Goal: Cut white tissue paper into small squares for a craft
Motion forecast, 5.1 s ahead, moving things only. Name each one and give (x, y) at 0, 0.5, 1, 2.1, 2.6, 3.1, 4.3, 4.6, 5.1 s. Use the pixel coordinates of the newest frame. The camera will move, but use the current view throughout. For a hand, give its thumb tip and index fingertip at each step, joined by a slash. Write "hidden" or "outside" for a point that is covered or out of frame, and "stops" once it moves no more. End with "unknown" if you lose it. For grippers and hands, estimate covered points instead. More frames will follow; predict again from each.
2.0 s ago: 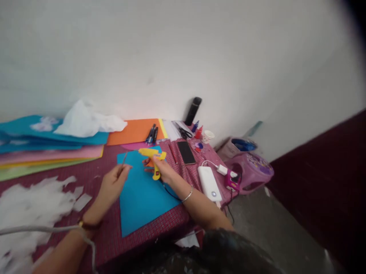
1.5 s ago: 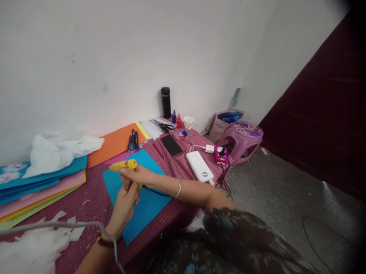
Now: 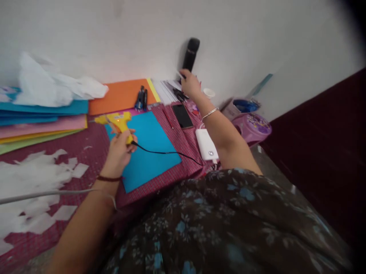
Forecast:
yellow hot glue gun: (118, 121) (100, 119) (90, 120) (107, 118) (109, 120) (117, 129) (114, 130) (121, 132) (128, 135)
long translucent glue stick: (181, 75) (167, 109) (137, 119) (162, 115) (161, 115) (161, 114) (157, 109) (158, 110) (155, 113)
thin wooden stick: (112, 126) (98, 126) hidden hidden hidden hidden hidden hidden hidden
left hand: (131, 132)/(135, 133) (115, 127)/(119, 127) (87, 125)/(109, 129) (116, 131)/(125, 131) (126, 134)/(128, 131) (135, 139)/(134, 134) (136, 138)/(137, 132) (140, 140)/(139, 134) (141, 142)/(137, 134)
right hand: (187, 78)/(181, 84) (186, 101)/(171, 102) (155, 112)/(150, 115) (153, 112)/(151, 115) (150, 112)/(150, 115) (148, 113)/(146, 116) (145, 117)/(144, 115) (147, 115)/(148, 122) (146, 115)/(151, 123)

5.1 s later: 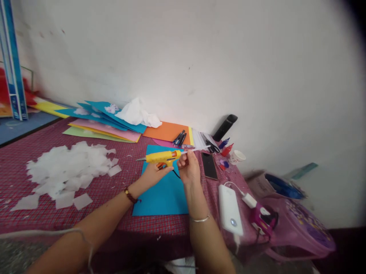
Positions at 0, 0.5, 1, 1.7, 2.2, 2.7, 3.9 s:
yellow hot glue gun: (166, 158) (162, 152) (160, 146) (175, 144) (189, 142) (297, 170) (266, 171)
long translucent glue stick: (195, 150) (196, 148) (193, 150) (201, 160) (220, 160) outside (312, 171)
thin wooden stick: hidden hidden (155, 180) (153, 169) (153, 162) (164, 159) (165, 161)
left hand: (173, 167)/(171, 160) (173, 164)/(173, 163) (167, 157)/(165, 162) (171, 160)/(167, 175) (166, 159)/(165, 162) (171, 168)/(169, 170) (176, 172)/(169, 170)
right hand: (189, 148)/(187, 156) (186, 150)/(184, 154) (168, 156)/(166, 155) (174, 152)/(173, 156) (185, 148)/(186, 153) (286, 177)/(288, 179) (268, 177)/(264, 172)

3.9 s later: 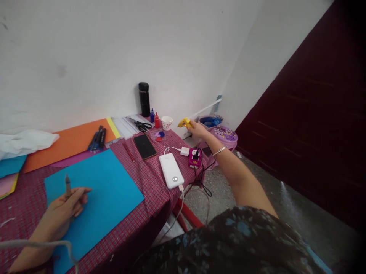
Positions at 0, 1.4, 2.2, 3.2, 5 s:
yellow hot glue gun: (186, 123) (174, 145) (174, 141) (174, 147) (173, 145)
thin wooden stick: (68, 190) (64, 198) stops
left hand: (93, 190)/(90, 190) (70, 185)/(87, 188) (69, 184)/(87, 188) (70, 185)/(84, 188) (59, 186)/(79, 188)
right hand: (188, 128)/(186, 125) (173, 141)/(169, 138) (178, 144)/(179, 142) (178, 148)/(178, 142) (180, 160)/(174, 153)

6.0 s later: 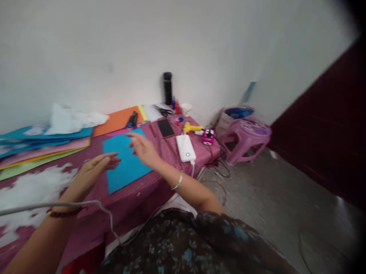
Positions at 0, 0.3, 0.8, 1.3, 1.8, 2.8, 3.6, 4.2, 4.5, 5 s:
thin wooden stick: (125, 139) (130, 135) (126, 138) (131, 140) (132, 139) (131, 140) (131, 138) (123, 127) (127, 131) (127, 130)
small white tissue square: hidden hidden hidden hidden hidden (38, 199) (103, 140) (103, 141) (106, 142) (110, 142)
left hand: (105, 160)/(111, 158) (116, 179)/(121, 176) (136, 174)/(133, 177) (142, 169)/(136, 173) (96, 175)/(100, 175) (51, 199)/(49, 202) (102, 139)/(101, 140) (101, 139)/(102, 141) (104, 139)/(105, 139) (111, 141)/(107, 143)
right hand: (130, 139)/(123, 137) (127, 123)/(123, 138) (121, 129)/(125, 140) (127, 133)/(128, 141) (128, 132)/(129, 140) (127, 134)/(127, 140) (127, 133)/(127, 139) (119, 126)/(119, 126) (123, 128)/(122, 130) (126, 126)/(124, 129)

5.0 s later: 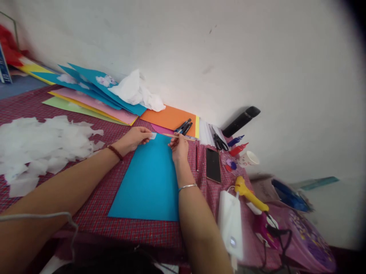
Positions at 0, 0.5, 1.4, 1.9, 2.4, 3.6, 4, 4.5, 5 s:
right hand: (180, 132)/(175, 134) (172, 131)/(168, 137) (169, 131)/(167, 135) (170, 132)/(167, 135) (169, 131)/(167, 135) (170, 131)/(167, 135) stops

